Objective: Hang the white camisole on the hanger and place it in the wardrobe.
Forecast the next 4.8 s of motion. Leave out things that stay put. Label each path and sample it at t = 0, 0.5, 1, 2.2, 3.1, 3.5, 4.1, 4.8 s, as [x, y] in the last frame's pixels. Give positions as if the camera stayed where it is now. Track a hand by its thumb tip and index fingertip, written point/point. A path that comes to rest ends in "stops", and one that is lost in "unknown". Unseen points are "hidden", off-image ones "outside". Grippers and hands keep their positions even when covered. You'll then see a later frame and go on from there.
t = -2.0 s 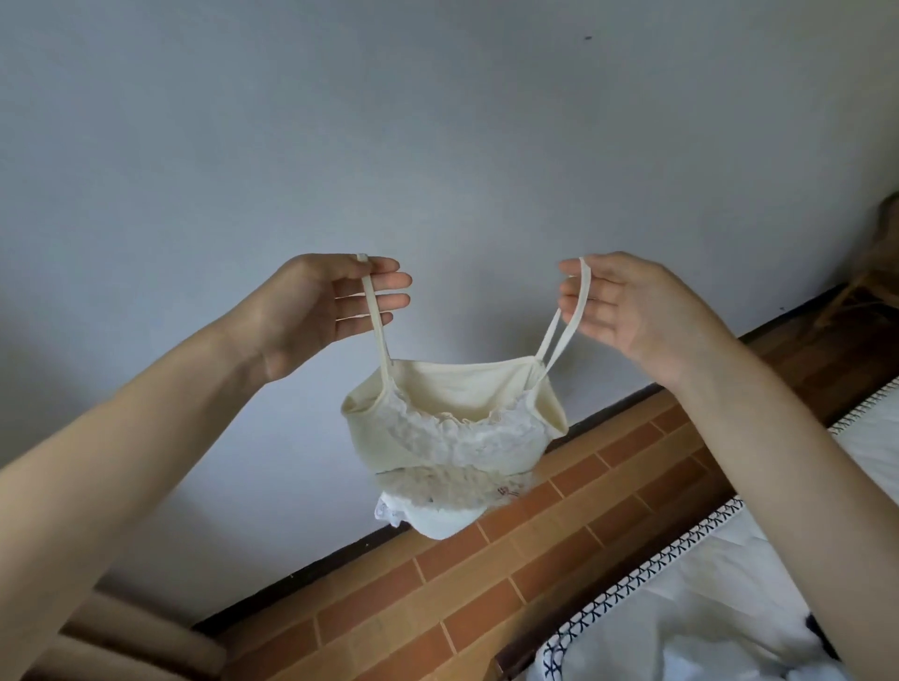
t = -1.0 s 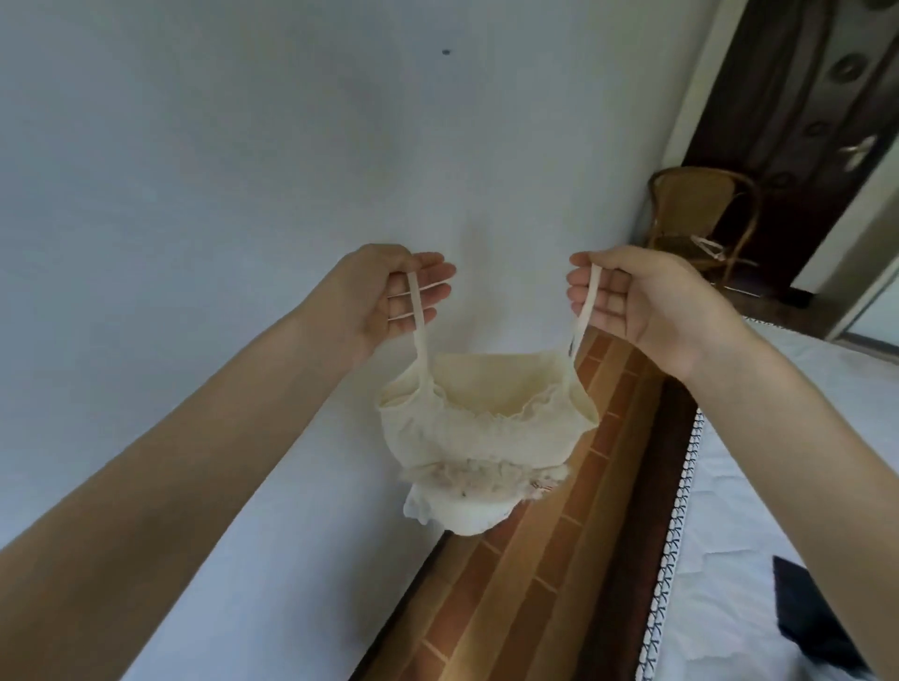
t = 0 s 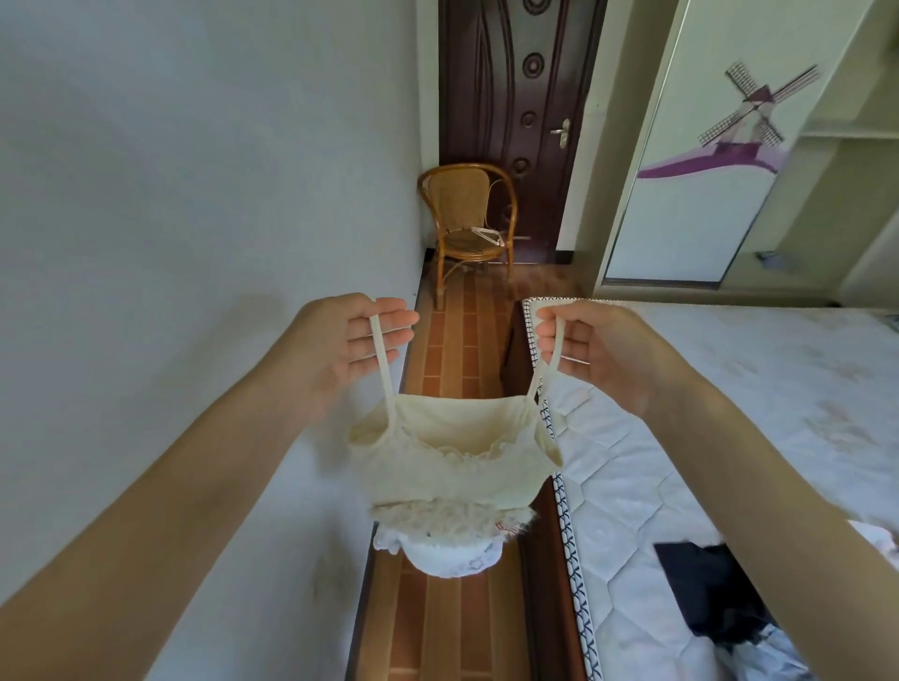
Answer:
white camisole: [452, 480] [477, 325] [464, 243] [487, 167] [469, 140] [478, 137] [470, 155] [450, 217]
left hand: [375, 308]/[405, 306] [429, 234]/[448, 237] [445, 167]/[460, 171] [472, 128]/[481, 130] [461, 113]/[467, 113] [464, 117]/[471, 116] [456, 145]/[463, 143] [443, 202]/[448, 200]
right hand: [550, 310]/[532, 317] [546, 240]/[532, 242] [518, 175]/[508, 177] [513, 134]/[506, 137] [492, 114]/[487, 116] [496, 118]/[492, 119] [485, 147]/[482, 149] [469, 221]/[466, 223]

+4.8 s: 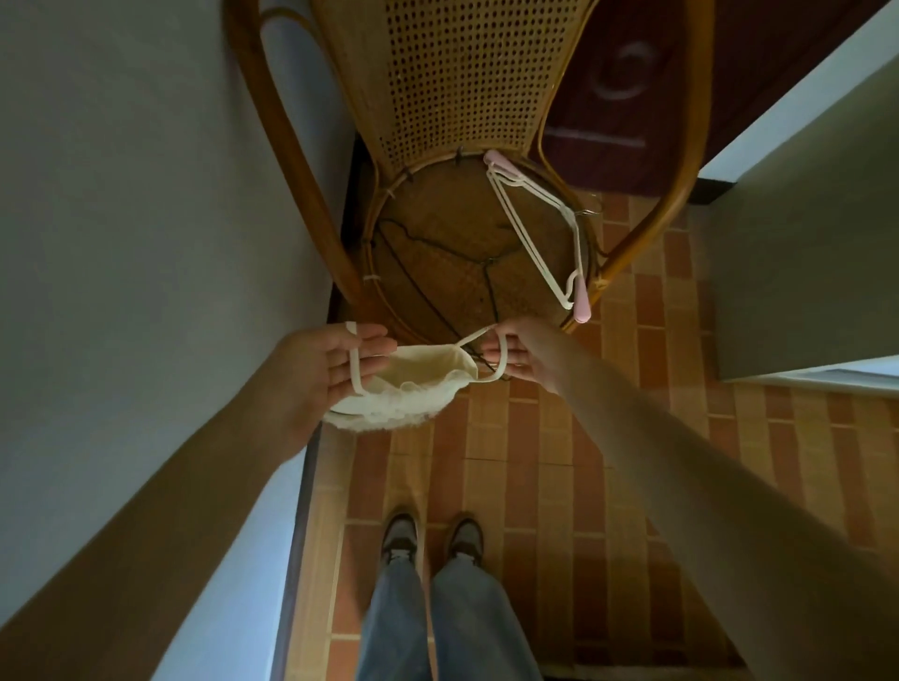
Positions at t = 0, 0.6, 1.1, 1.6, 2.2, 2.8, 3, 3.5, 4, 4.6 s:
white camisole: [403, 388] [389, 371] [393, 376] [387, 390] hidden hidden hidden hidden hidden hidden
dark wire hanger: [461, 285] [461, 283] [456, 287] [493, 234] [896, 11] hidden hidden hidden hidden hidden
left hand: [356, 338]/[386, 331] [362, 330]/[386, 323] [359, 331]/[384, 324] [339, 315]/[374, 306] unknown
right hand: [497, 332]/[482, 339] [497, 343]/[501, 345] [493, 352]/[489, 352] [537, 289]/[534, 297] unknown

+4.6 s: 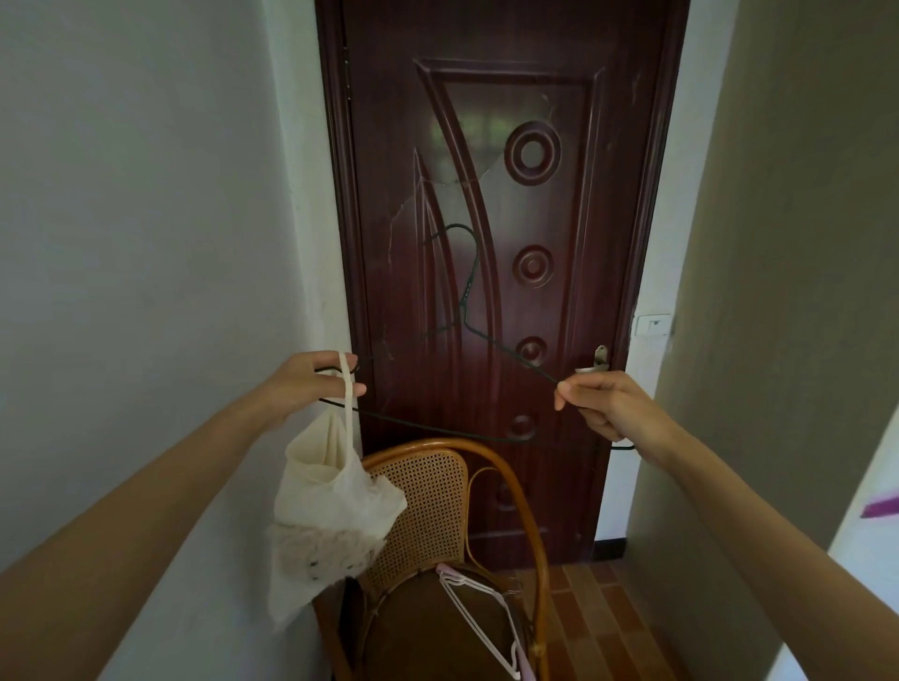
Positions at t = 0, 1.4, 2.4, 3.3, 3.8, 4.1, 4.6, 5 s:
white camisole: [330, 513] [353, 559] [383, 554] [392, 544] [437, 495] [442, 502] [402, 532] [411, 520]
dark wire hanger: [466, 362] [440, 325] [428, 329] [434, 356] [431, 346] [422, 348] [413, 338] [411, 325]
left hand: [368, 390]/[362, 366] [344, 349]/[341, 351] [310, 361]/[308, 359] [311, 378]/[312, 378] [307, 376]/[304, 376] [301, 381]/[302, 379] [302, 382]/[310, 383] [306, 372]/[306, 369]
right hand: [560, 382]/[556, 407] [429, 414]/[446, 418] [463, 445]/[454, 452] [411, 456]/[411, 454] [517, 431]/[515, 439] [528, 435]/[533, 434] [521, 401]/[515, 394] [535, 409]/[527, 399]

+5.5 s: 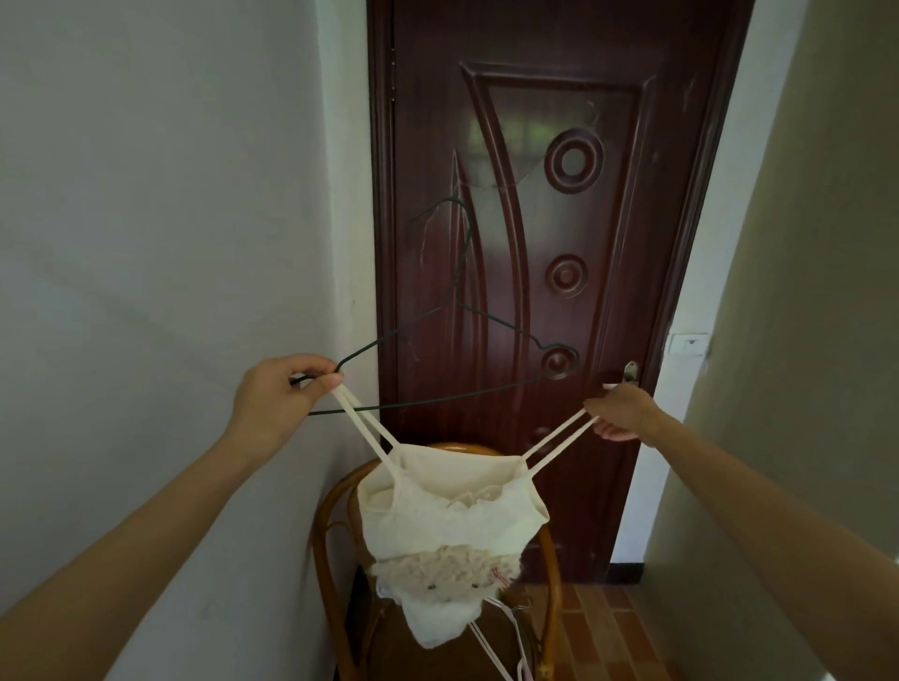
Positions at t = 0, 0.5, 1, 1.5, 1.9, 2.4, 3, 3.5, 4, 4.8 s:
white camisole: [449, 534] [470, 508] [470, 514] [439, 526] [470, 511] [579, 524] [856, 548] outside outside outside
dark wire hanger: [452, 337] [475, 345] [475, 345] [481, 347] [502, 348] [635, 367] outside outside outside outside
left hand: [341, 374]/[342, 371] [357, 374]/[357, 371] [363, 373]/[365, 368] [362, 373]/[364, 369] [397, 368]/[397, 363] [529, 365]/[527, 360] [800, 347]/[800, 348] outside outside outside
right hand: [588, 409]/[592, 422] [605, 366]/[592, 367] [550, 344]/[538, 349] [561, 351]/[576, 368] [584, 367]/[596, 388] [745, 404]/[754, 426] outside outside outside unknown

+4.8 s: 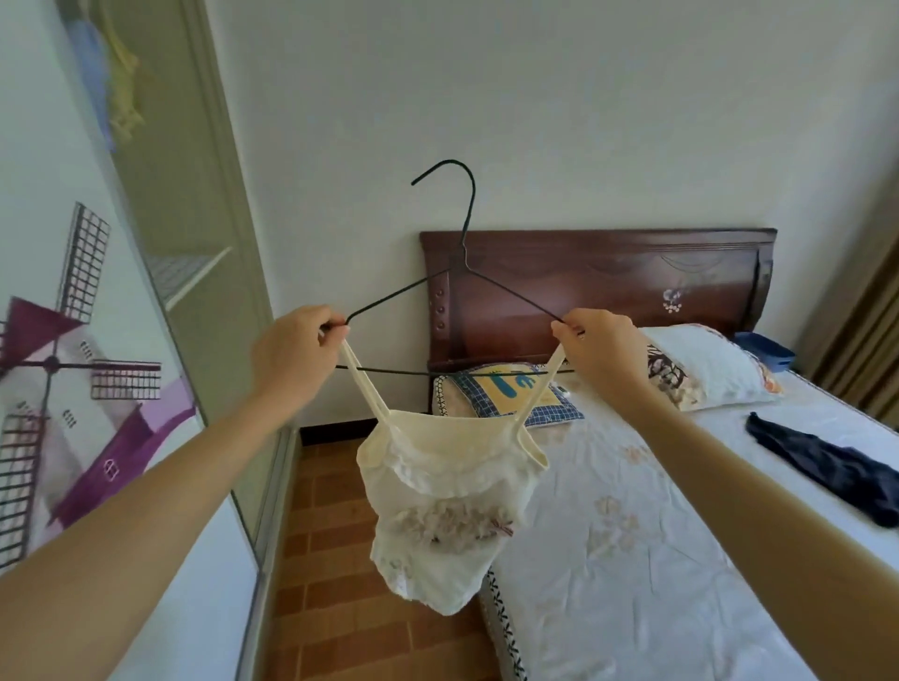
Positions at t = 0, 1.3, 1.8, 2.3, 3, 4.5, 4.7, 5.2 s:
white camisole: [449, 503] [328, 284] [313, 249] [255, 198] [164, 163] [148, 123] [144, 111] [136, 88]
dark wire hanger: [461, 303] [320, 175] [293, 144] [221, 86] [104, 26] outside outside outside
left hand: [337, 323]/[341, 323] [251, 184]/[252, 188] [232, 150]/[231, 154] [159, 90]/[159, 94] [50, 23]/[46, 30] [132, 12]/[137, 13] [133, 3]/[139, 5] outside
right hand: [557, 321]/[567, 340] [380, 191]/[389, 204] [342, 156]/[350, 169] [271, 102]/[280, 115] [160, 49]/[174, 68] outside outside outside

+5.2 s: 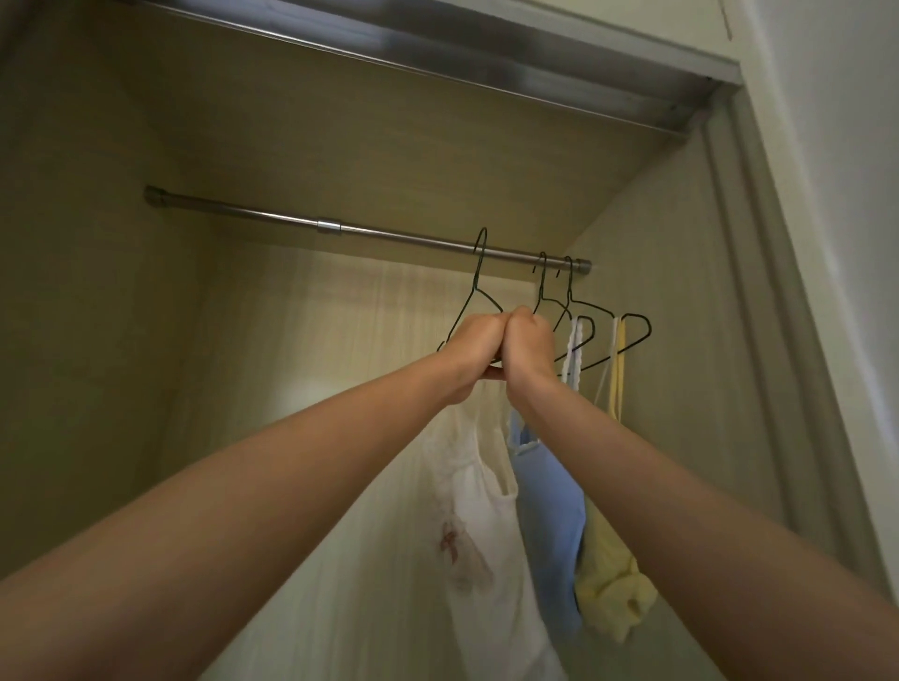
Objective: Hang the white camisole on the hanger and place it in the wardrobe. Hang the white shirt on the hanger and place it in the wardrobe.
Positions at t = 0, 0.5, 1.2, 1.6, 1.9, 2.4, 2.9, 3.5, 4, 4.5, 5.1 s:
white camisole: [485, 541] [473, 491] [489, 480] [508, 486] [507, 498] [514, 534] [514, 534] hidden hidden hidden hidden
dark wire hanger: [475, 312] [487, 303] [499, 318] [508, 317] [509, 315] [512, 327] [512, 327] hidden hidden hidden hidden
left hand: [508, 331]/[535, 334] [514, 320]/[538, 321] [518, 332]/[538, 340] [534, 333]/[553, 336] [534, 321]/[543, 322] [507, 388]/[517, 397] [316, 533]/[363, 575] unknown
right hand: [512, 313]/[487, 330] [526, 308]/[505, 318] [528, 323]/[512, 334] [548, 315]/[533, 327] [554, 304]/[542, 328] [570, 377]/[555, 392] [550, 523]/[503, 557] outside unknown

